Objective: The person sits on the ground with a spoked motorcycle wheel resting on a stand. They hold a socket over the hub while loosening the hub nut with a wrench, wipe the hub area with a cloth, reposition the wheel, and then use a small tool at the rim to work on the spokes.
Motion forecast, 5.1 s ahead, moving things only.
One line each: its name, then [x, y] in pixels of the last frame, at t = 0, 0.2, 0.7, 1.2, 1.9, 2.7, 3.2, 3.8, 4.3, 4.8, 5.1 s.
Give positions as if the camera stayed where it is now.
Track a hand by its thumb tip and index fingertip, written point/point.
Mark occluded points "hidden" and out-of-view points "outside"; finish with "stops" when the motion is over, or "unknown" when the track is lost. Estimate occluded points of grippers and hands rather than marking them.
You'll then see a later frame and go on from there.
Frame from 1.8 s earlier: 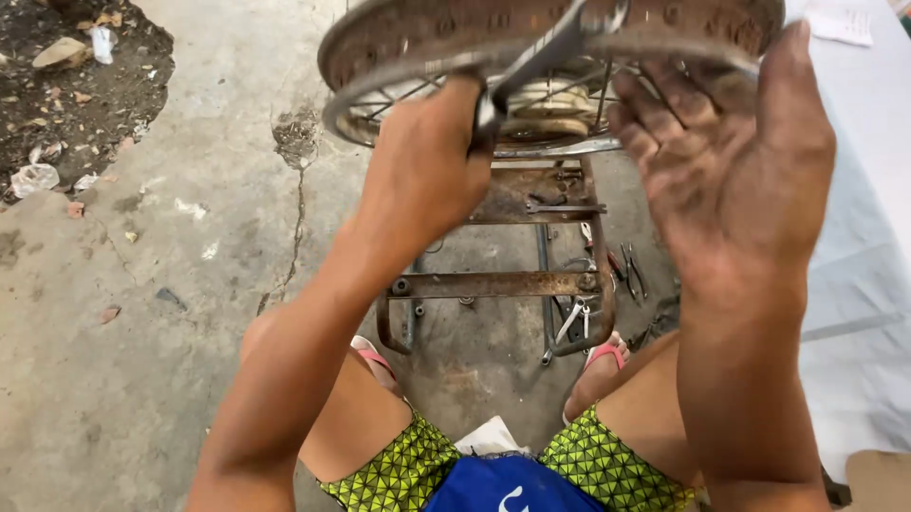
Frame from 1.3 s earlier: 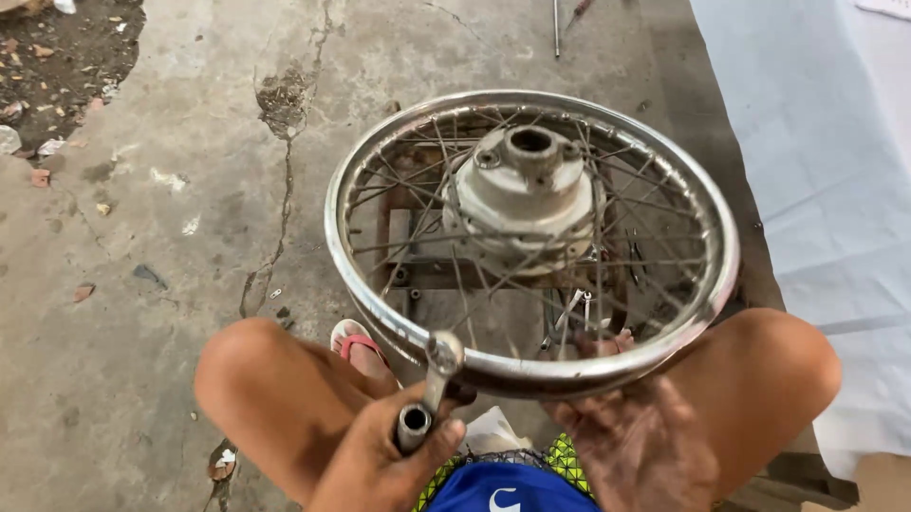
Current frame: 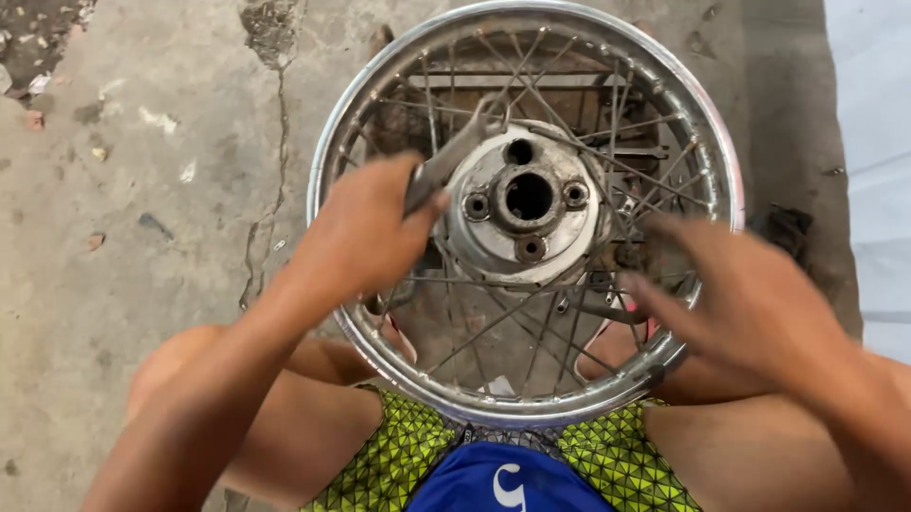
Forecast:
spoked motorcycle wheel: [525, 213] [526, 216] [521, 222] [529, 187] [499, 173] stops
steel combination wrench: [444, 162] [427, 158] [421, 145] [412, 100] [510, 358] [467, 233] [471, 280] [477, 346] [469, 243] outside outside
short metal spacer tube: [417, 192] [414, 171] [402, 158] [398, 108] [469, 373] [479, 274] [476, 266] [467, 269] [438, 277] [441, 62] [448, 36]
round ball bearing: hidden hidden hidden hidden hidden hidden hidden [510, 369] [595, 256] [562, 159] [651, 105]
left hand: [437, 204]/[415, 220] [429, 173]/[418, 187] [429, 168]/[414, 192] [423, 124]/[417, 143] [496, 388]/[490, 379] [493, 264]/[491, 264] [485, 263]/[480, 267] [486, 366]/[474, 344] [471, 304]/[479, 271] [470, 23]/[486, 1] [483, 40]/[513, 0]
right hand: [633, 302]/[648, 229] [613, 275]/[631, 188] [616, 266]/[622, 231] [628, 210]/[623, 205] [615, 443]/[597, 400] [489, 221]/[493, 214] [487, 250]/[496, 249] [522, 399]/[519, 378] [600, 312]/[567, 220] [507, 190]/[508, 161] [598, 115]/[578, 124]

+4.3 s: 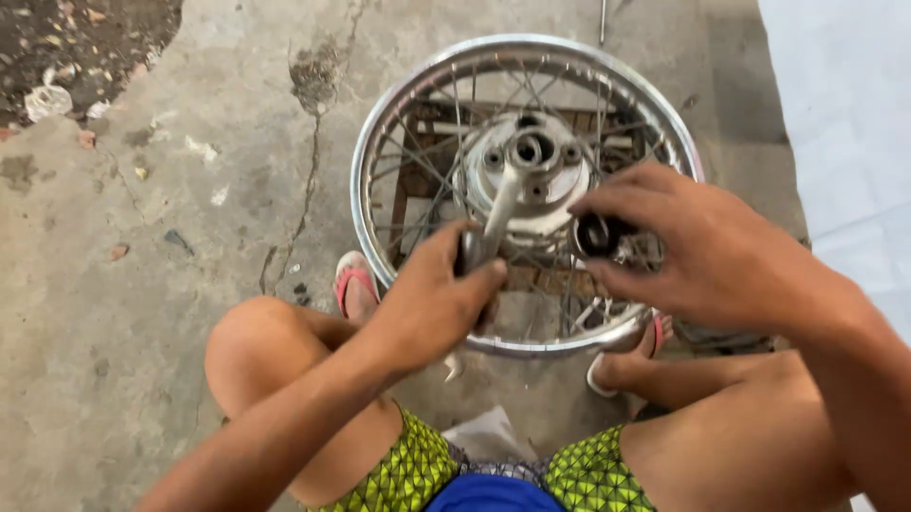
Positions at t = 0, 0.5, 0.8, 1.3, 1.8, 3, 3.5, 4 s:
steel combination wrench: [497, 225] [492, 33] [565, 50] [613, 66] [600, 70] [453, 11] [498, 60] [501, 87]
short metal spacer tube: [471, 249] [490, 82] [491, 73] [526, 140] [527, 155] [526, 165] stops
round ball bearing: [596, 235] [567, 176] [633, 132] [680, 147] [665, 144] [570, 148] [563, 123] [562, 127]
left hand: [497, 271]/[502, 252] [512, 59]/[521, 50] [518, 73]/[534, 59] [530, 163]/[546, 127] [508, 169]/[537, 144] [471, 57]/[481, 83] [500, 108]/[508, 97] [509, 150]/[488, 113]
right hand: [602, 280]/[574, 208] [524, 197]/[524, 179] [595, 139]/[580, 149] [636, 152]/[620, 152] [626, 149]/[611, 162] [562, 178]/[556, 115] [590, 113]/[547, 105] [564, 153]/[557, 102]

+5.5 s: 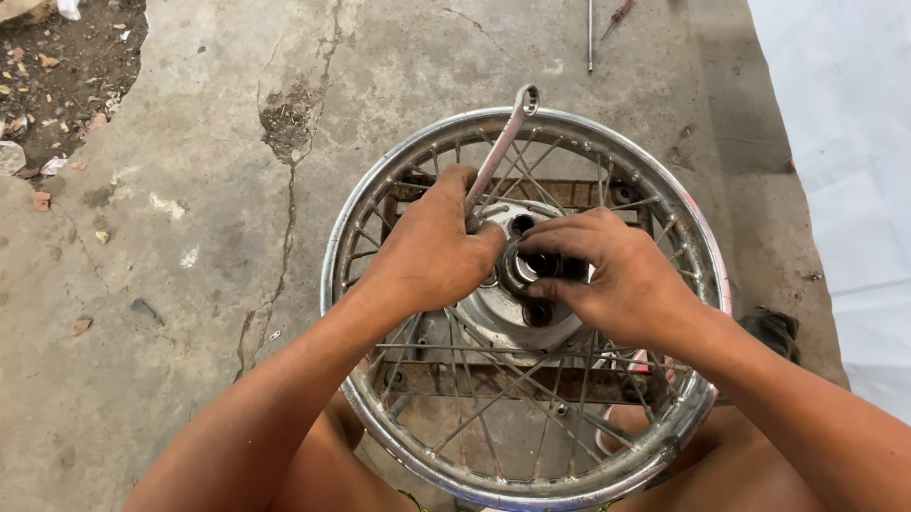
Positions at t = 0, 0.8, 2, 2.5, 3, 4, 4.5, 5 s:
steel combination wrench: [484, 178] [512, 160] [622, 319] [605, 316] [612, 306] [621, 304] [612, 303] [620, 295]
left hand: [488, 235]/[479, 192] [532, 209]/[543, 189] [526, 299]/[531, 237] [530, 300]/[533, 239] [526, 296]/[524, 232] [527, 293]/[526, 233] [525, 297]/[518, 233] [516, 291]/[512, 235]
right hand: [539, 295]/[524, 252] [578, 273]/[554, 257] [657, 370]/[650, 341] [637, 361]/[635, 333] [642, 350]/[638, 327] [644, 354]/[630, 326] [632, 349]/[619, 316] [634, 336]/[629, 308]

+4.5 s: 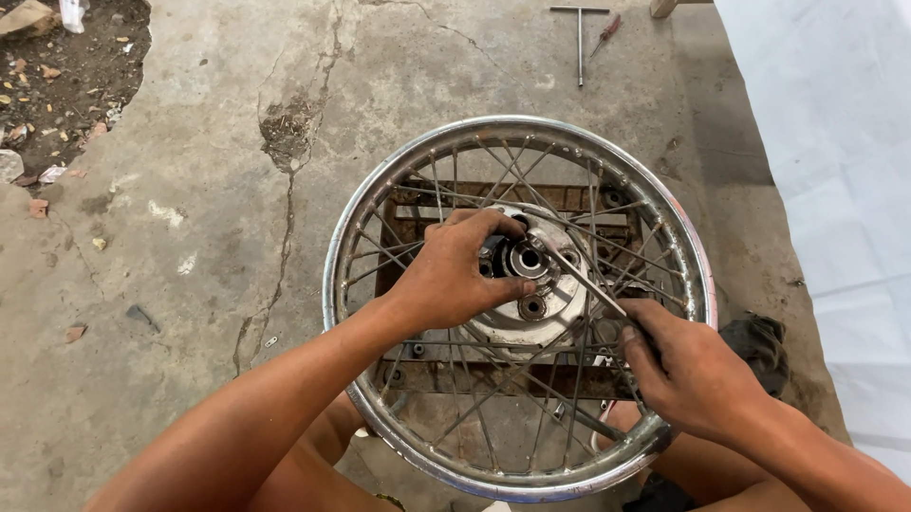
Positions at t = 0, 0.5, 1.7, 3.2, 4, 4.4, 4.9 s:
left hand: [527, 296]/[518, 234] [519, 290]/[514, 236] [516, 283]/[514, 245] stops
right hand: [631, 345]/[618, 314] [633, 331]/[627, 305] [615, 339]/[612, 308] [630, 328]/[629, 320] [616, 329]/[616, 319] [610, 336]/[608, 323] [634, 339]/[622, 313]

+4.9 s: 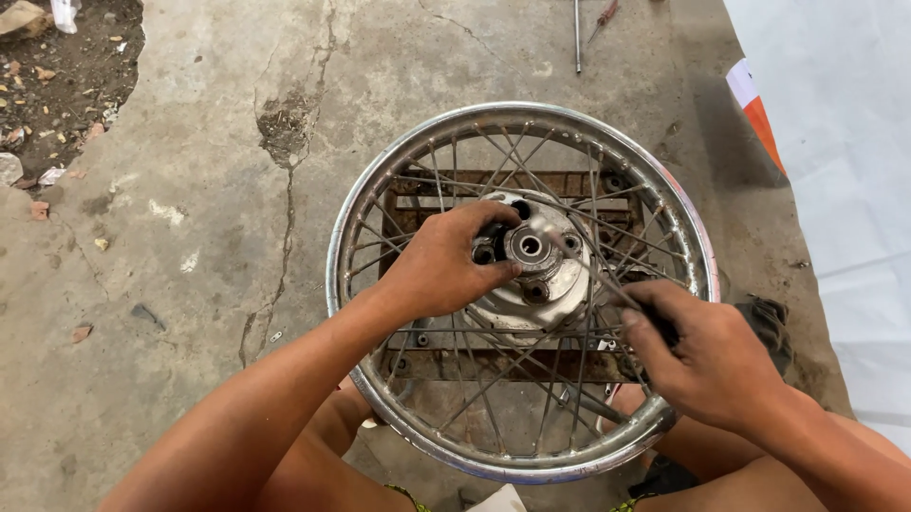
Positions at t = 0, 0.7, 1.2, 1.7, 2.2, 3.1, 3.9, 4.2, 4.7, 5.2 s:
steel combination wrench: [621, 293] [629, 270] [756, 200] [684, 185] [686, 198] [612, 199] [624, 179] [702, 179] [616, 181] [732, 170]
left hand: [512, 275]/[515, 220] [511, 274]/[516, 220] [526, 272]/[529, 193] [508, 283]/[511, 203] [511, 281]/[512, 201] [550, 230]/[544, 235] [516, 169]/[522, 159] [512, 173]/[520, 159] [497, 215]/[520, 193] [491, 246]/[526, 251]
right hand: [636, 326]/[624, 301] [640, 309]/[634, 306] [667, 242]/[665, 210] [613, 216]/[606, 188] [618, 219]/[631, 188] [632, 228]/[665, 137] [593, 189]/[587, 184] [714, 164]/[699, 157] [591, 192]/[588, 178] [704, 165]/[690, 161]

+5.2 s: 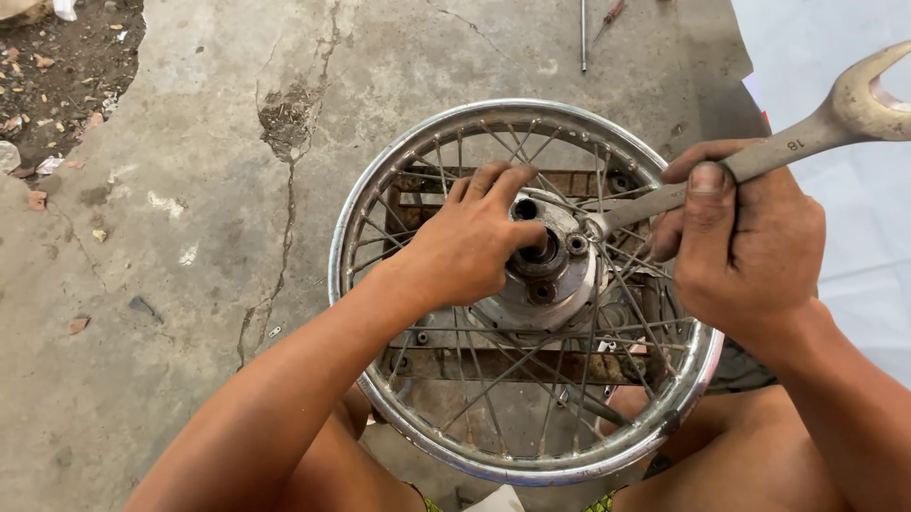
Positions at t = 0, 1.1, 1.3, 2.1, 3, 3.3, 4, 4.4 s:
steel combination wrench: [726, 174] [695, 186] [731, 193] [706, 185] [648, 190] [686, 184] [790, 175] [790, 256]
left hand: [485, 246]/[520, 251] [477, 210]/[518, 173] [476, 214]/[511, 172] [501, 257]/[501, 272] [470, 207]/[506, 153] [468, 205]/[498, 153] [537, 228]/[537, 182] [604, 322]/[616, 262]
right hand: [698, 169]/[684, 164] [663, 195]/[645, 186] [691, 186]/[673, 173] [671, 183]/[657, 178] [619, 202]/[603, 196] [651, 182]/[634, 171] [787, 163]/[743, 163] [769, 262]/[734, 265]

